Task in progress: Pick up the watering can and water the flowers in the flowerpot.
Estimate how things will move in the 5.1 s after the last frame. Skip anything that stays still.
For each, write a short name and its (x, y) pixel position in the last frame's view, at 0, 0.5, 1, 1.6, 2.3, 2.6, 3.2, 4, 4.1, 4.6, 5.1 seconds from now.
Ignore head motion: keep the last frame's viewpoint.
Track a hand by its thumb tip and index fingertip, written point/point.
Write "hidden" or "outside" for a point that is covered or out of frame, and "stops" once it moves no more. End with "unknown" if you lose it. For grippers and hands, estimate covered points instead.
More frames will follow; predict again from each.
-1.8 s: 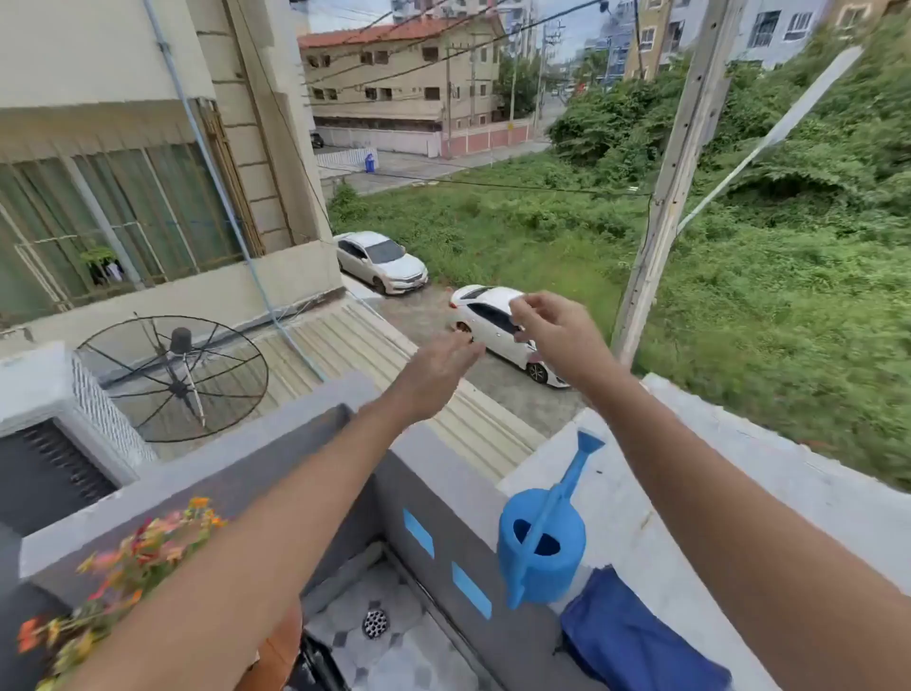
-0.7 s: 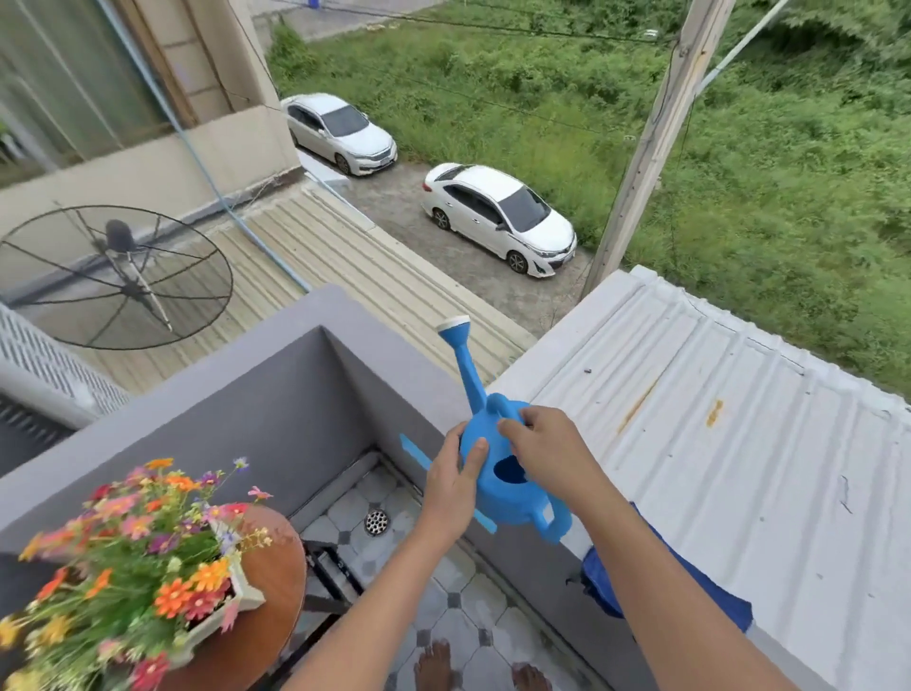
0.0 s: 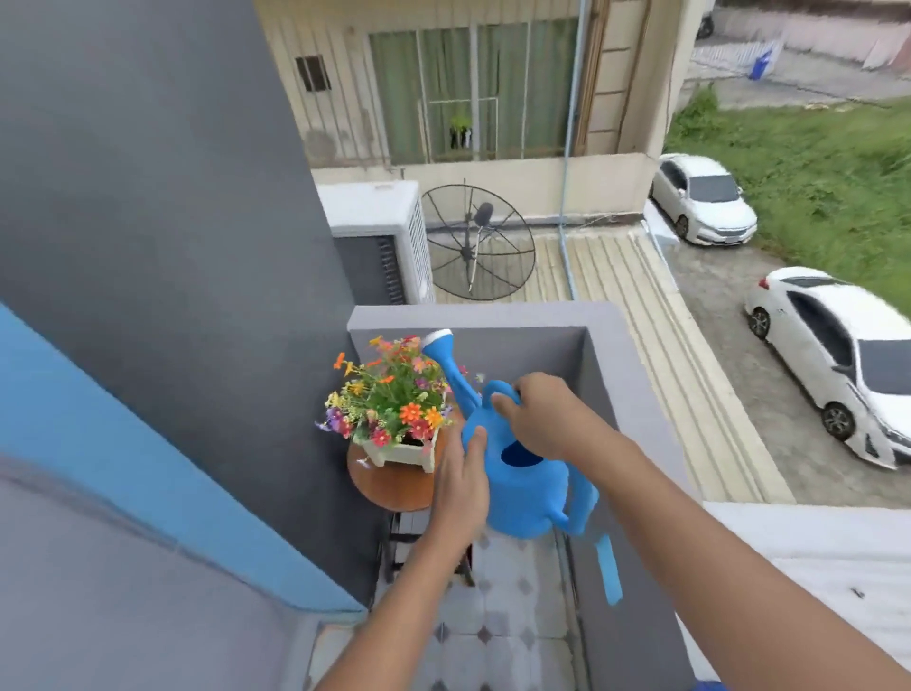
blue watering can: (521, 473) (427, 461) (393, 468) (415, 474) (461, 465) (446, 476) (419, 514) (435, 520) (441, 518) (442, 477) (412, 462)
left hand: (481, 428)/(491, 426) (402, 413)/(415, 431) (367, 417)/(384, 433) (396, 414)/(408, 451) (448, 405)/(465, 436) (435, 413)/(448, 444) (399, 450)/(415, 479) (416, 454)/(430, 475) (426, 451)/(440, 478) (435, 407)/(438, 448) (404, 401)/(395, 437)
right hand: (497, 394)/(529, 418) (418, 374)/(431, 386) (387, 380)/(400, 384) (424, 380)/(433, 378) (474, 373)/(484, 376) (455, 379)/(469, 389) (422, 413)/(435, 420) (439, 421)/(450, 429) (449, 420)/(461, 431) (468, 378)/(480, 404) (431, 366)/(445, 382)

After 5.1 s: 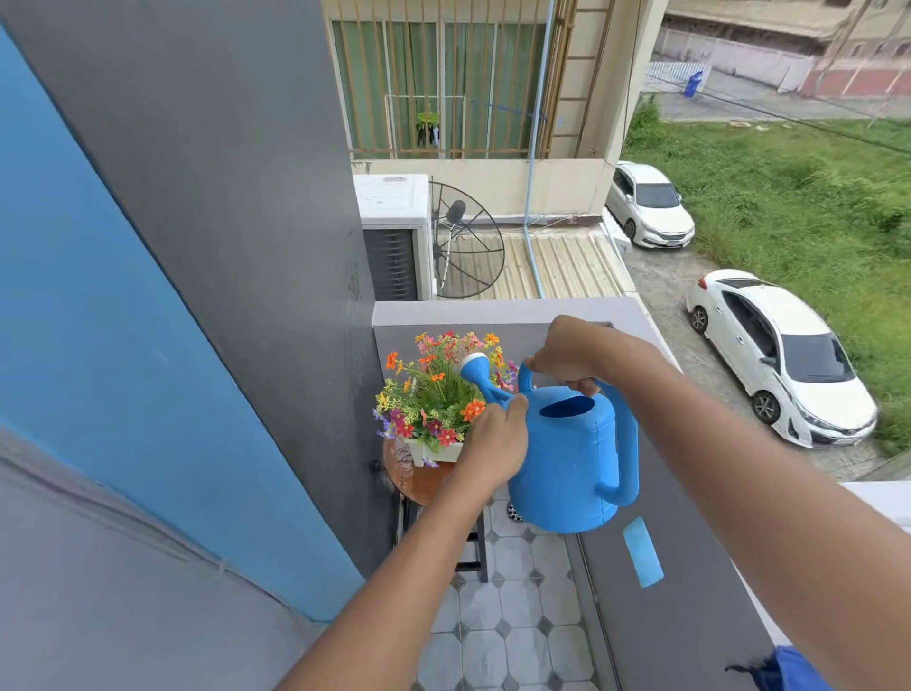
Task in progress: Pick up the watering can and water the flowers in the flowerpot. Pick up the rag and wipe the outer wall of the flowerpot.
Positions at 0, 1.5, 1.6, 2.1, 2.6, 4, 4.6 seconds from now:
blue watering can: (565, 456) (752, 499) (752, 499) (753, 489) stops
dark blue rag: (786, 671) (786, 671) (786, 671) (786, 671) (786, 671) outside (784, 599)
left hand: (522, 395)/(516, 432) (760, 437)/(750, 460) (762, 441)/(755, 463) (773, 441)/(752, 458) outside outside (777, 575)/(767, 558)
right hand: (544, 360)/(567, 376) (808, 451)/(785, 463) (809, 457)/(785, 465) (811, 461)/(783, 468) outside outside (778, 600)/(762, 584)

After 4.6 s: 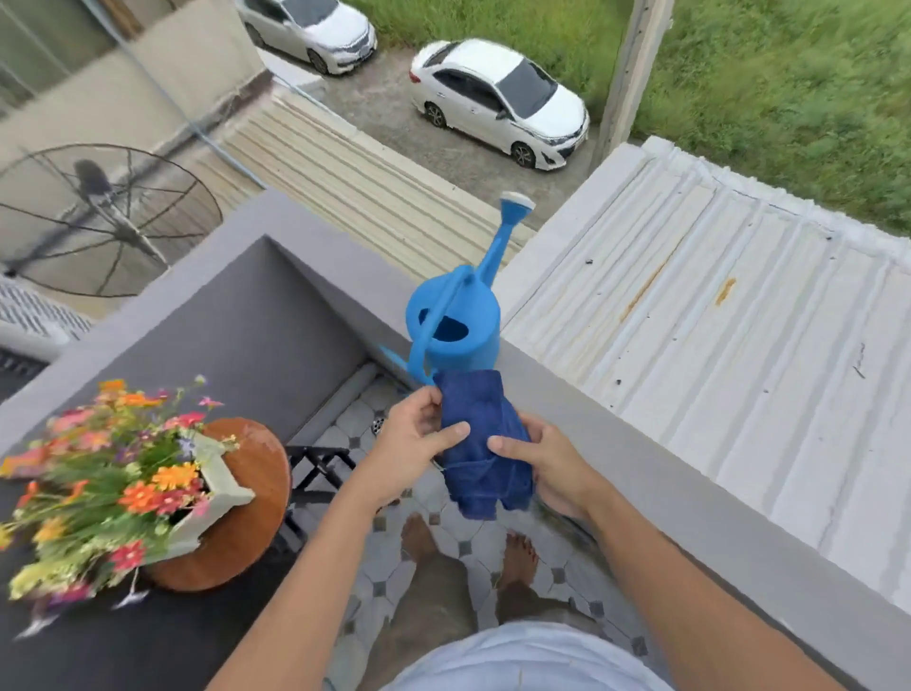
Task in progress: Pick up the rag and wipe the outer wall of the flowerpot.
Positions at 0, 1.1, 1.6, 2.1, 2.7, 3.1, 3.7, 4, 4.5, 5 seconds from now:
white flowerpot with colorful flowers: (135, 499) (79, 504) outside outside outside outside outside outside outside outside
dark blue rag: (481, 442) (239, 466) (182, 394) outside (81, 284) outside (9, 367) (42, 378) outside outside
left hand: (468, 424)/(462, 406) (193, 515)/(206, 518) (105, 522)/(114, 515) outside outside outside outside outside outside outside
right hand: (484, 439)/(478, 422) (247, 455)/(261, 435) (206, 394)/(201, 370) (46, 415)/(0, 379) (112, 300)/(95, 277) outside (76, 415)/(26, 391) (88, 396)/(42, 379) (31, 247)/(9, 226) (8, 341)/outside

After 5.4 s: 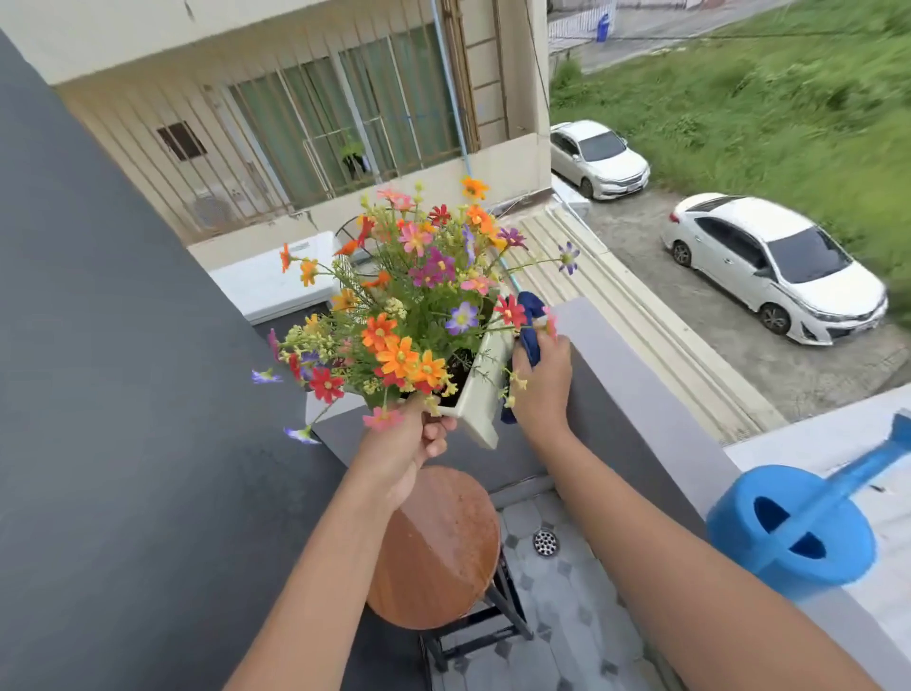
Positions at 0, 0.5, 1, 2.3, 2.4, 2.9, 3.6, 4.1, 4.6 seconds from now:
white flowerpot with colorful flowers: (420, 325) (410, 313) (423, 311) (431, 305) (432, 305) (432, 316) (425, 303) (422, 304) (403, 301)
dark blue rag: (525, 335) (497, 354) (542, 363) (479, 412) (475, 413) (523, 370) (493, 394) (529, 364) (482, 367)
left hand: (423, 395)/(433, 402) (407, 392)/(420, 396) (389, 391)/(395, 404) (451, 363)/(452, 399) (446, 367)/(447, 401) (421, 382)/(426, 393) (422, 379)/(438, 383) (428, 378)/(436, 386) (420, 373)/(426, 373)
right hand: (522, 349)/(513, 339) (494, 354)/(489, 350) (511, 306)/(517, 327) (484, 363)/(490, 357) (478, 365)/(498, 383) (522, 318)/(523, 303) (492, 385)/(490, 390) (537, 348)/(536, 352) (463, 396)/(452, 376)

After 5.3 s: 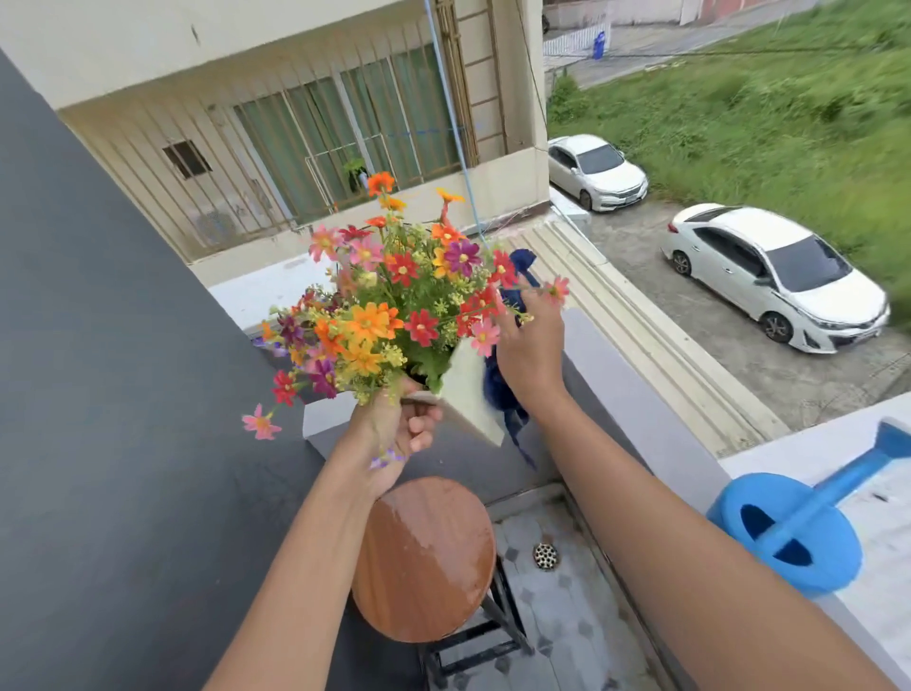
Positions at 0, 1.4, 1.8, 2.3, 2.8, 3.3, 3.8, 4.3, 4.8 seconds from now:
white flowerpot with colorful flowers: (406, 321) (428, 348) (425, 361) (406, 335) (411, 335) (373, 316) (392, 328) (390, 318) (370, 352)
dark blue rag: (505, 363) (553, 410) (543, 443) (481, 446) (516, 408) (475, 418) (494, 373) (477, 395) (469, 420)
left hand: (417, 387)/(425, 396) (371, 373)/(369, 403) (368, 374)/(372, 400) (445, 381)/(443, 445) (428, 399)/(441, 420) (404, 389)/(421, 404) (413, 393)/(432, 414) (404, 389)/(417, 408) (376, 414)/(392, 433)
right hand: (504, 312)/(497, 296) (500, 348)/(511, 355) (501, 363)/(509, 369) (475, 370)/(504, 382) (511, 338)/(512, 349) (474, 407)/(461, 399) (498, 310)/(493, 317) (483, 342)/(471, 353) (475, 359)/(464, 371)

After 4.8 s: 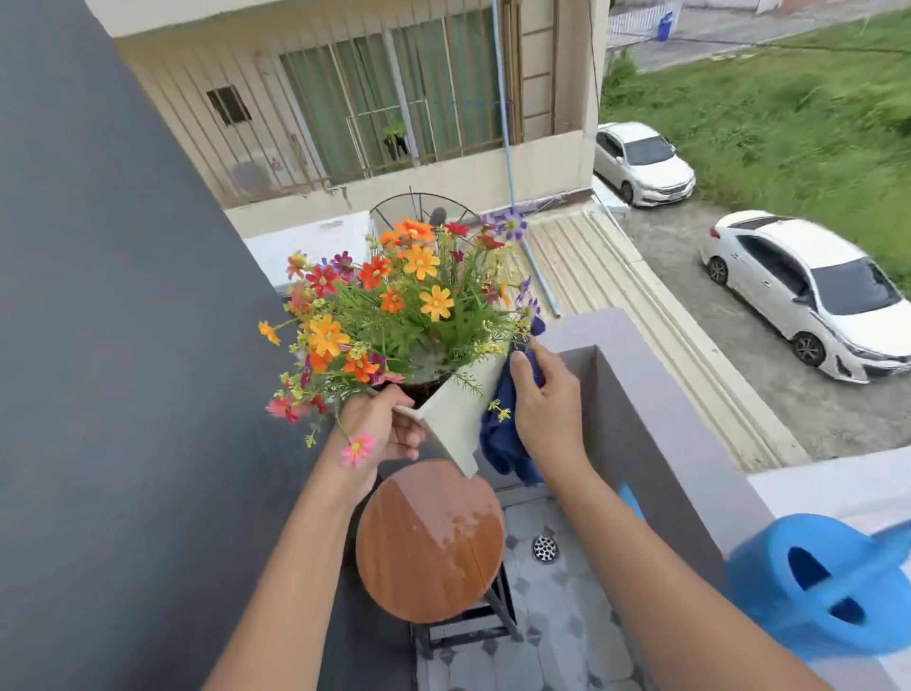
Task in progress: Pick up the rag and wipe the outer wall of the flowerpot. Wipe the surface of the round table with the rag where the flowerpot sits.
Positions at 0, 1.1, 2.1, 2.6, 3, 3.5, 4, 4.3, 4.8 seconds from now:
white flowerpot with colorful flowers: (410, 335) (339, 387) (344, 370) (352, 378) (360, 383) (370, 384) stops
dark blue rag: (507, 420) (407, 558) (408, 490) (399, 548) (461, 531) (422, 556) (477, 510) (452, 581) (462, 490)
left hand: (409, 401)/(425, 423) (342, 426)/(349, 433) (343, 396)/(354, 404) (349, 405)/(362, 412) (358, 411)/(368, 420) (366, 415)/(377, 422) stops
right hand: (521, 356)/(508, 367) (402, 607)/(385, 577) (402, 520)/(388, 503) (382, 589)/(369, 569) (434, 557)/(443, 528) (399, 592)/(403, 558) (491, 549)/(483, 507) (469, 618)/(454, 580) (467, 514)/(468, 488)

